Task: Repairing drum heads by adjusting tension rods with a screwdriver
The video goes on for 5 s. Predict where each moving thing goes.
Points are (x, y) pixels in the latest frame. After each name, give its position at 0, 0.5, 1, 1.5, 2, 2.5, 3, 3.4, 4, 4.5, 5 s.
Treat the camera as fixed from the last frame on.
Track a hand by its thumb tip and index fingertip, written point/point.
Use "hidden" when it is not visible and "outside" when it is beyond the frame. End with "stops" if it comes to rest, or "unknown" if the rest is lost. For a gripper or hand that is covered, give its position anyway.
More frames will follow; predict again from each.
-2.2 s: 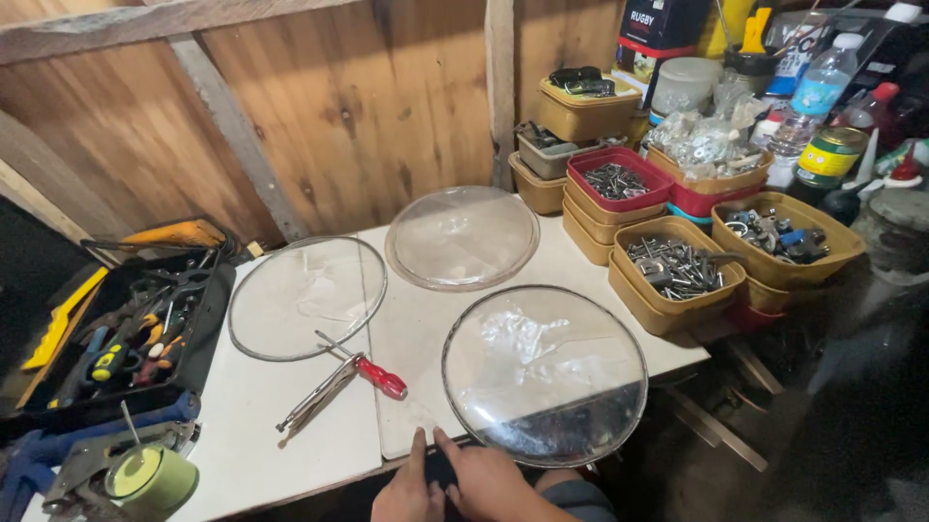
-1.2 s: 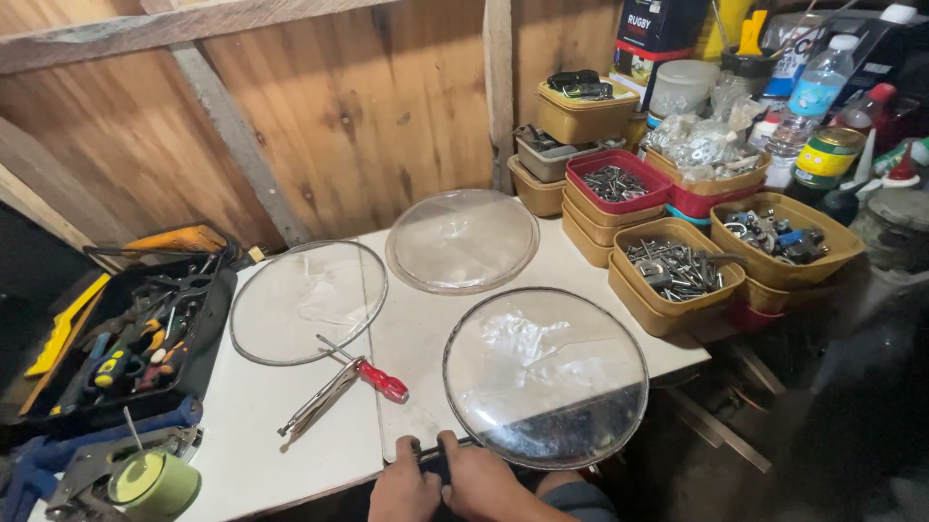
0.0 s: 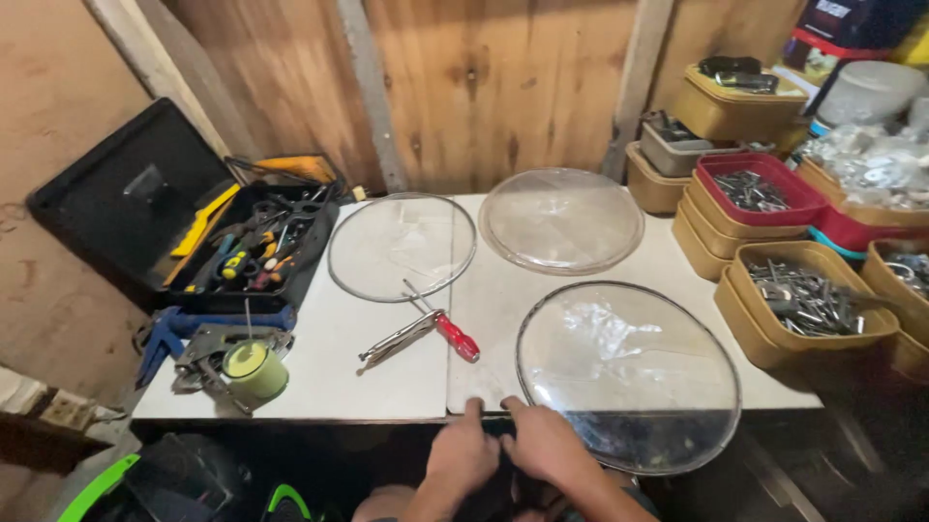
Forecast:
left hand: (493, 439)/(479, 412) (479, 443)/(477, 414) (481, 438)/(471, 417) (484, 433)/(477, 407) (482, 434)/(477, 409) (487, 439)/(478, 417) (483, 426)/(471, 390) (491, 451)/(482, 404) (492, 443)/(477, 403) (483, 431)/(476, 392) (478, 432)/(463, 379)
right hand: (504, 441)/(507, 403) (501, 464)/(509, 406) (500, 451)/(502, 415) (501, 449)/(505, 410) (500, 448)/(502, 414) (496, 441)/(498, 403) (500, 431)/(508, 389) (494, 452)/(507, 403) (501, 446)/(505, 399) (501, 445)/(505, 406) (507, 458)/(505, 411)

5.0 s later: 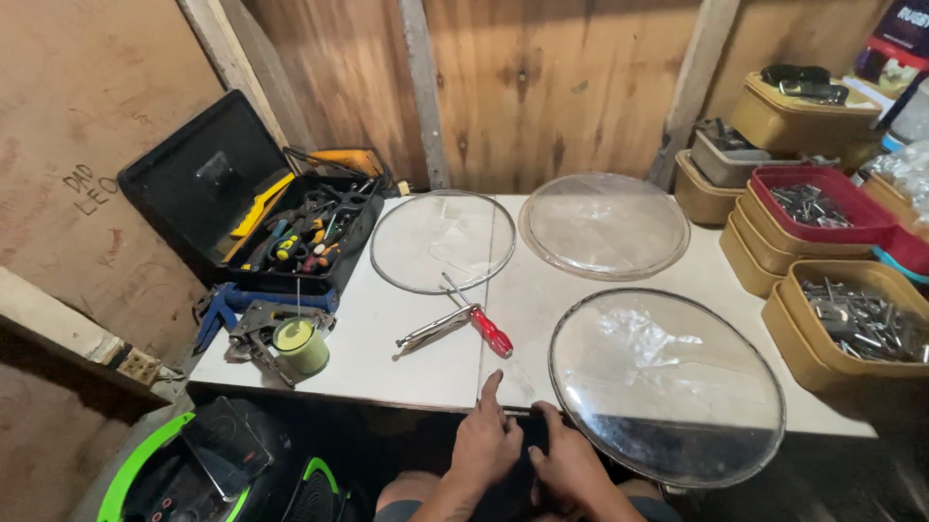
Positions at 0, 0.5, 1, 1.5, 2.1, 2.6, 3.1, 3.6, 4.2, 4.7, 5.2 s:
left hand: (509, 424)/(497, 372) (507, 449)/(502, 389) (506, 460)/(500, 395) (506, 420)/(499, 410) (516, 425)/(506, 408) (517, 427)/(511, 386) (513, 440)/(515, 406) (513, 432)/(510, 406) (515, 434)/(511, 408) (514, 430)/(510, 407) (527, 429)/(513, 410)
right hand: (535, 452)/(536, 407) (529, 474)/(539, 402) (529, 472)/(536, 402) (535, 432)/(536, 415) (526, 420)/(533, 382) (541, 438)/(545, 419) (537, 453)/(539, 417) (537, 435)/(540, 406) (536, 437)/(539, 404) (536, 441)/(538, 406) (539, 431)/(535, 389)

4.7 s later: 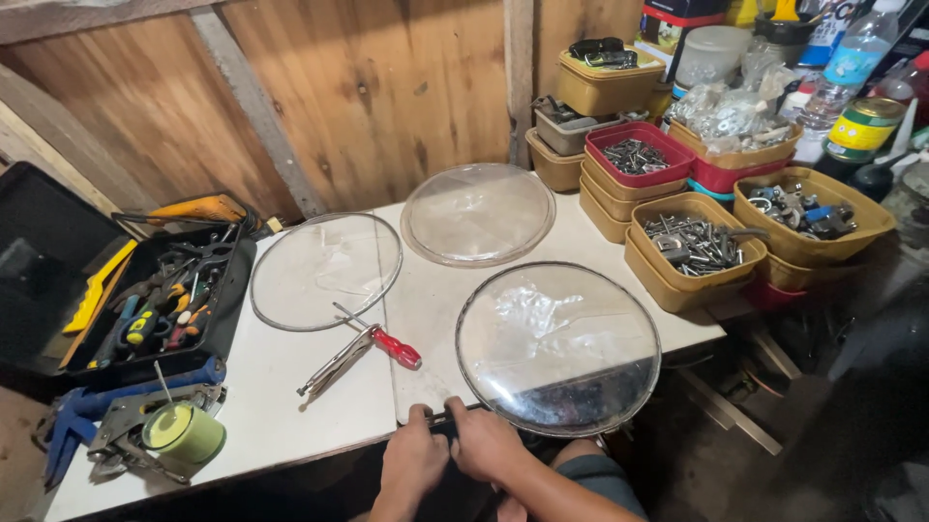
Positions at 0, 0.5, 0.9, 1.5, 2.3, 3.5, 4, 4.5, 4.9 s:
left hand: (435, 440)/(428, 417) (448, 433)/(431, 419) (426, 423)/(418, 391) (437, 451)/(433, 411) (437, 443)/(427, 417) (433, 449)/(426, 421) (426, 467)/(420, 438) (422, 470)/(419, 442) (430, 451)/(423, 429)
right hand: (458, 442)/(452, 408) (457, 432)/(445, 392) (461, 456)/(453, 407) (451, 440)/(449, 401) (456, 442)/(452, 408) (447, 426)/(438, 385) (448, 438)/(449, 422) (459, 462)/(450, 433) (449, 450)/(445, 427)

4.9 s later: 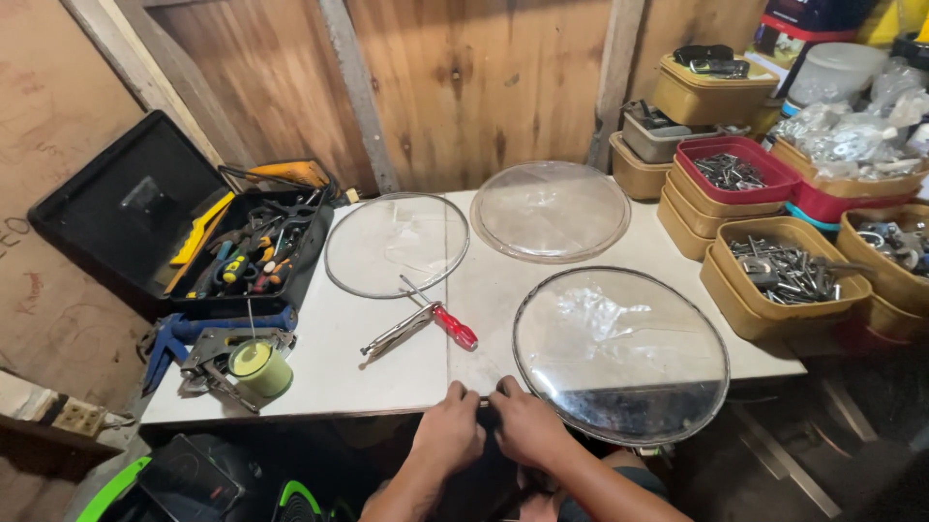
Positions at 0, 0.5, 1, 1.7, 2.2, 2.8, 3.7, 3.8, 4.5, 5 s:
right hand: (498, 431)/(497, 408) (497, 426)/(496, 408) (493, 428)/(495, 409) (493, 409)/(493, 394) (509, 433)/(502, 416) (507, 435)/(498, 415) (497, 426)/(496, 413) (486, 423)/(494, 405) (494, 423)/(496, 408) (501, 428)/(499, 406)

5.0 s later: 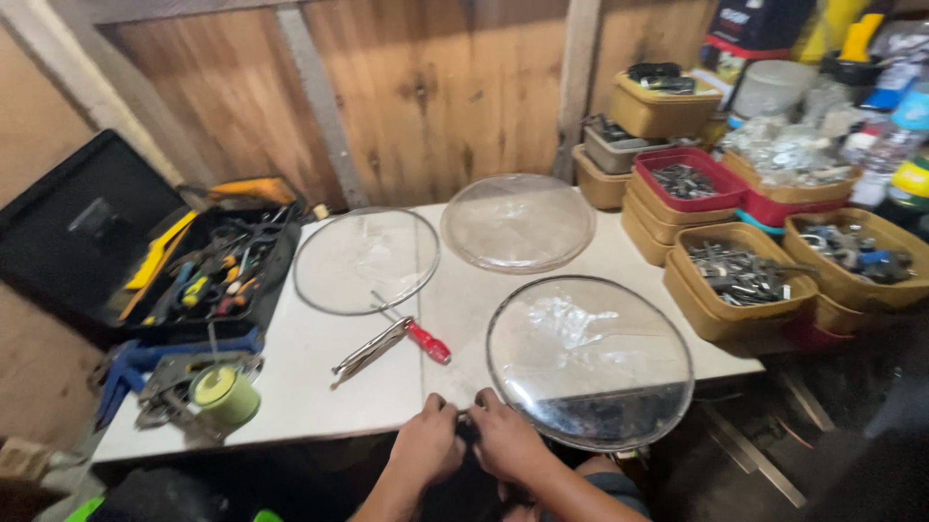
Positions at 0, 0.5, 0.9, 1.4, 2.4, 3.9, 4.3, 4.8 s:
right hand: (476, 442)/(474, 420) (466, 424)/(458, 382) (469, 448)/(470, 411) (472, 437)/(468, 408) stops

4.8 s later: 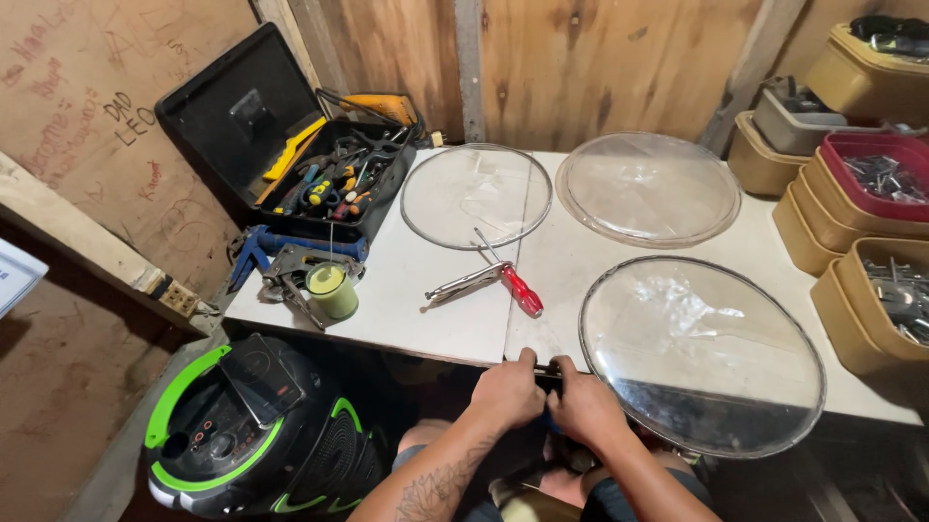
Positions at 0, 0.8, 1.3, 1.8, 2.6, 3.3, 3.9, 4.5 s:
left hand: (535, 392)/(528, 370) (536, 392)/(527, 371) (534, 394)/(528, 368) (537, 377)/(532, 341) (533, 392)/(529, 368) (534, 389)/(531, 369) (540, 389)/(537, 369) (534, 396)/(530, 362)
right hand: (553, 396)/(556, 363) (554, 397)/(556, 366) (558, 378)/(562, 344) (562, 405)/(564, 366) (559, 394)/(563, 359) (555, 396)/(560, 365) (565, 398)/(564, 368) (557, 395)/(564, 364)

